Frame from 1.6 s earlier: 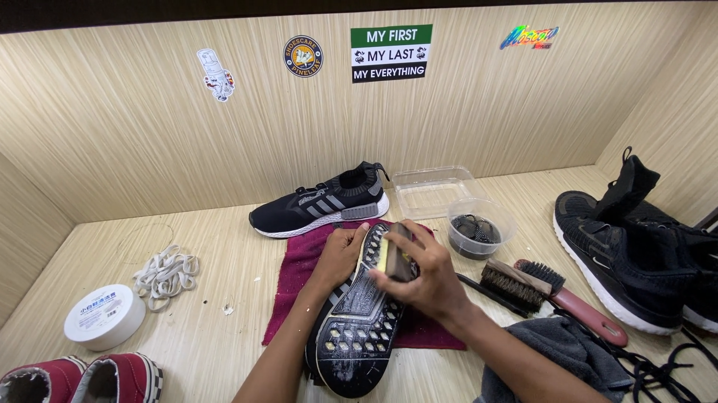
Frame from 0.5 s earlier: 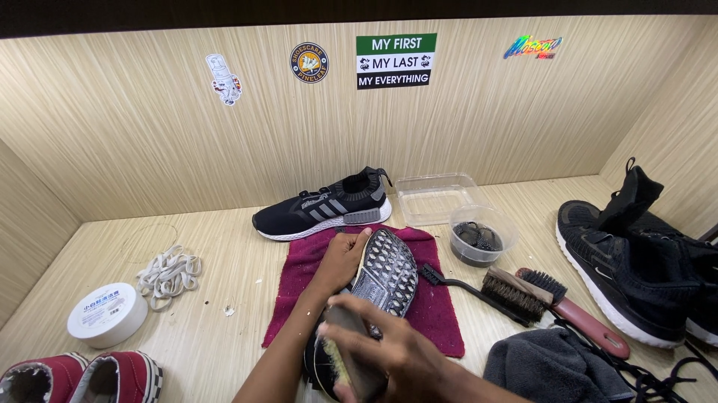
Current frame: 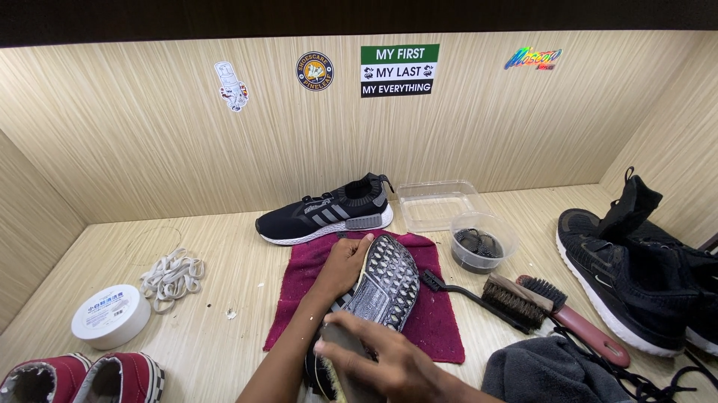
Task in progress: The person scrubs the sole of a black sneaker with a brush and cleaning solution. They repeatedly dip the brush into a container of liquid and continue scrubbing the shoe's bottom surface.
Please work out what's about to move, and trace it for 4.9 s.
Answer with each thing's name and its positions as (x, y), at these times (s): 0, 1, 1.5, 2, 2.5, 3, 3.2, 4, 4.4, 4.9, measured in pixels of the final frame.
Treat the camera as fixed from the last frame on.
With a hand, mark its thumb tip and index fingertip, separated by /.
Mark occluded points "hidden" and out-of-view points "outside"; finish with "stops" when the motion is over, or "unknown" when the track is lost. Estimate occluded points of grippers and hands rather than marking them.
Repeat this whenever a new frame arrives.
black sneaker with gray stripes: (368, 307) (366, 309) (363, 298) (353, 305) (354, 307) (358, 307) stops
wooden block brush with yellow bristles: (348, 363) (360, 365) (371, 354) (371, 321) (369, 323) (389, 316) (393, 304) (393, 284) (388, 255) (393, 235)
left hand: (373, 236)/(356, 261) (375, 234)/(360, 261) (362, 224)/(356, 250) (372, 236)/(355, 254) (369, 235)/(354, 254) stops
right hand: (344, 369)/(321, 346) (356, 382)/(330, 363) (357, 383)/(346, 345) (360, 342)/(346, 317) (365, 346)/(347, 320) (375, 345)/(369, 312) (376, 326)/(378, 302) (379, 302)/(377, 284) (375, 271)/(374, 253) (381, 240)/(381, 232)

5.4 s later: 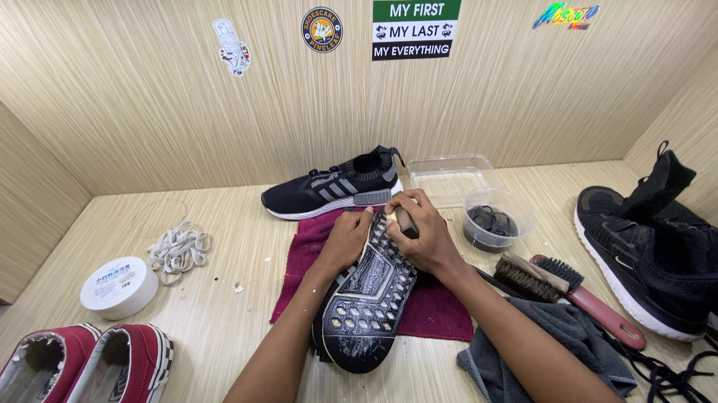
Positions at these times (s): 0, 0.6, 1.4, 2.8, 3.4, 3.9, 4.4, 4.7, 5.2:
wooden block brush with yellow bristles: (403, 218) (404, 220) (369, 266) (387, 258) (396, 211) (415, 228) (424, 235) (372, 331) (371, 328)
right hand: (390, 224)/(388, 213) (383, 222)/(388, 214) (356, 283)/(347, 261) (376, 274)/(366, 255) (385, 219)/(382, 205) (403, 239)/(399, 224) (409, 247)/(406, 230) (366, 361)/(337, 330) (363, 355)/(339, 328)

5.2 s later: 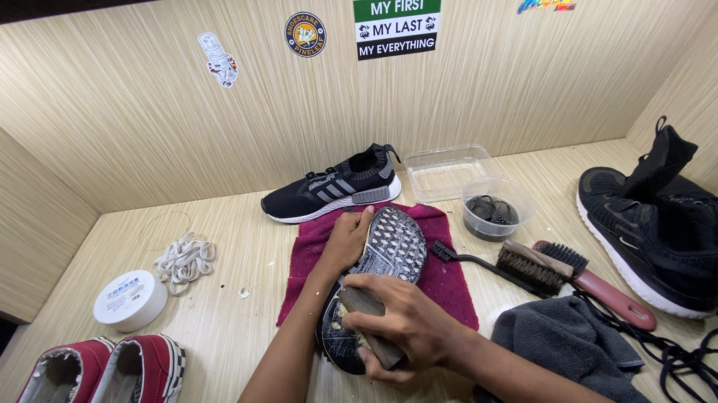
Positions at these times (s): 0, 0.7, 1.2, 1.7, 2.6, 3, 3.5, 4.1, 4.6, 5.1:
black sneaker with gray stripes: (374, 278) (365, 285) (366, 285) (369, 288) (365, 286) (373, 280) (366, 288) (370, 284) (369, 285) (365, 295)
wooden block brush with yellow bristles: (369, 326) (412, 216) (407, 209) (402, 220) (376, 280) (357, 334) (389, 290) (416, 227) (395, 214) (388, 215)
right hand: (363, 353)/(338, 328) (399, 229)/(398, 215) (394, 224)/(393, 211) (390, 235)/(388, 221) (364, 300)/(358, 280) (349, 365)/(335, 338) (380, 312)/(377, 295) (407, 242)/(407, 230) (386, 229)/(386, 218) (378, 230)/(377, 217)

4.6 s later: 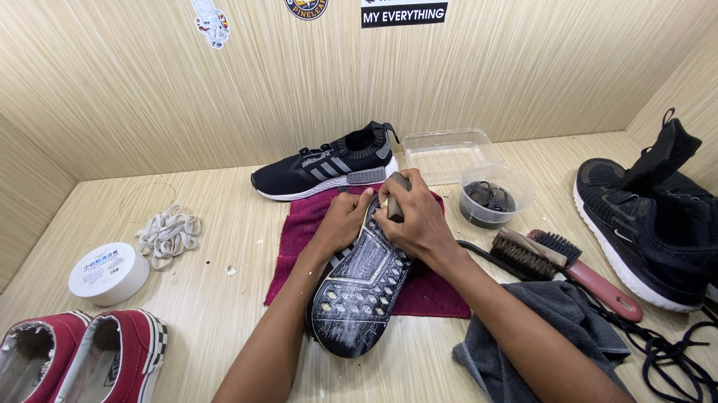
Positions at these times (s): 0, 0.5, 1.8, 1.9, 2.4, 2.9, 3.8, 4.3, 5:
black sneaker with gray stripes: (362, 269) (358, 279) (371, 267) (358, 285) (357, 285) (353, 284) (354, 288) (356, 287) (348, 272)
wooden block brush with yellow bristles: (394, 197) (387, 198) (328, 316) (369, 246) (382, 229) (403, 208) (393, 208) (408, 213) (354, 332)
left hand: (370, 192)/(360, 224) (376, 200)/(368, 230) (380, 198)/(360, 221) (383, 199)/(366, 224) (384, 206)/(369, 235) (374, 197)/(366, 228) (378, 206)/(372, 233) (383, 204)/(376, 233) (365, 197)/(348, 216)
right hand: (383, 212)/(385, 201) (376, 214)/(376, 200) (286, 365)/(317, 304) (334, 252)/(362, 229) (353, 239)/(376, 227) (377, 208)/(396, 199) (371, 221)/(382, 206) (388, 221)/(400, 210) (347, 373)/(331, 329)

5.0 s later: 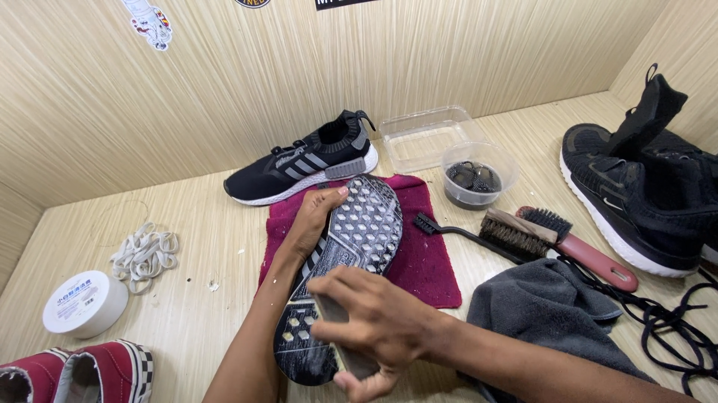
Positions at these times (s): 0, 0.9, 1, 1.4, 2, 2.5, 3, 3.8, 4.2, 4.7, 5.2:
black sneaker with gray stripes: (338, 269) (336, 274) (331, 277) (334, 279) (344, 286) (342, 272) (349, 278) (360, 263) (349, 280) (361, 265) (351, 272)
wooden block brush with yellow bristles: (343, 334) (372, 270) (366, 271) (363, 259) (392, 173) (355, 246) (380, 210) (308, 338) (358, 235) (323, 262) (378, 240)
left hand: (346, 189)/(331, 211) (347, 196)/(346, 213) (346, 197)/(344, 215) (350, 194)/(347, 212) (354, 187)/(355, 221) (340, 175)/(328, 215) (355, 184)/(338, 220) (357, 191)/(346, 227) (355, 193)/(343, 230) (359, 186)/(343, 218) (360, 186)/(341, 216)
right hand: (340, 376)/(319, 333) (359, 303)/(351, 267) (356, 308)/(341, 270) (348, 298)/(346, 262) (375, 190)/(381, 172) (334, 278)/(345, 246) (365, 219)/(373, 206) (288, 373)/(304, 323) (340, 251)/(355, 232) (303, 280)/(324, 255) (358, 254)/(375, 240)

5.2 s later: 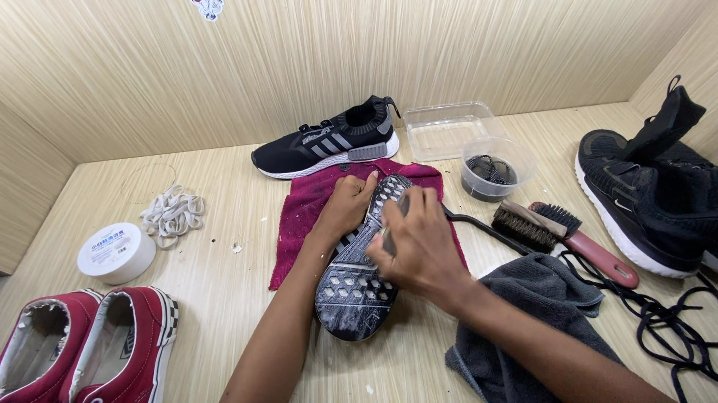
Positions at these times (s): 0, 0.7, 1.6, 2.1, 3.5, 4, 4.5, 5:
black sneaker with gray stripes: (361, 257) (369, 252) (375, 262) (378, 263) (376, 260) (364, 264) (367, 256) (370, 250)
wooden block brush with yellow bristles: (393, 227) (372, 298) (450, 110) (444, 135) (459, 94) (380, 218) (349, 295) (342, 287)
left hand: (377, 173)/(356, 202) (380, 181)/(367, 218) (379, 179)/(368, 215) (378, 179)/(367, 215) (379, 177)/(367, 213) (374, 177)/(363, 211) (373, 182)/(360, 218) (372, 180)/(358, 215)
right hand: (373, 238)/(389, 227) (350, 329)/(364, 294) (429, 124)/(457, 119) (419, 142)/(460, 113) (430, 96)/(459, 96) (353, 236)/(374, 210) (324, 338)/(334, 284) (320, 339)/(324, 287)

